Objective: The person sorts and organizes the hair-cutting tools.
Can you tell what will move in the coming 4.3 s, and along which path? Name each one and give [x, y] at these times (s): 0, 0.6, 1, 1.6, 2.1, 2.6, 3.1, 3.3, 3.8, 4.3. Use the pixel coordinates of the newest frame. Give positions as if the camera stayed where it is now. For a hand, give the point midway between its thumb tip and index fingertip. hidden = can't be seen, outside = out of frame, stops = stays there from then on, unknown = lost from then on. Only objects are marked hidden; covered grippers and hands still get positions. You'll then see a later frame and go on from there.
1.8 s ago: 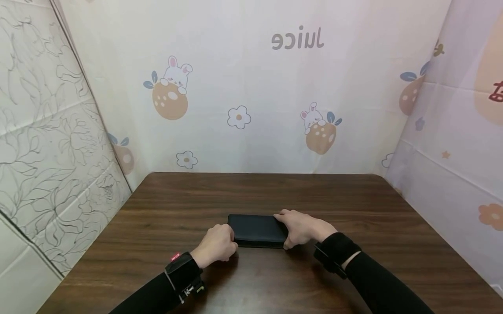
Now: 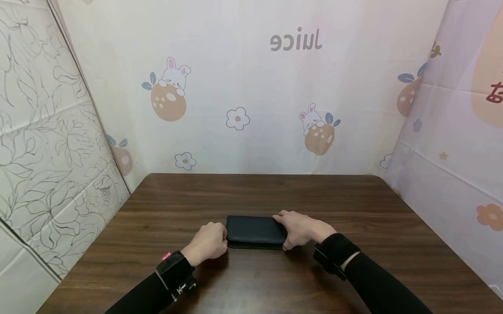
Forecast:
left hand: [227, 243] [227, 242] [227, 243] [227, 244] [228, 242] [227, 241] [225, 239] [225, 239] [224, 235] [224, 231]

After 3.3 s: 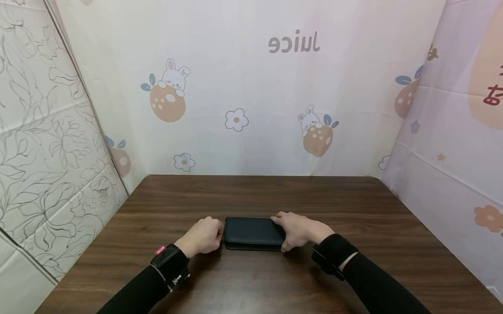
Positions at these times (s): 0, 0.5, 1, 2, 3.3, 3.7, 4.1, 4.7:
left hand: [224, 239] [223, 236] [223, 232] [223, 228] [226, 229] [224, 224] [225, 224] unknown

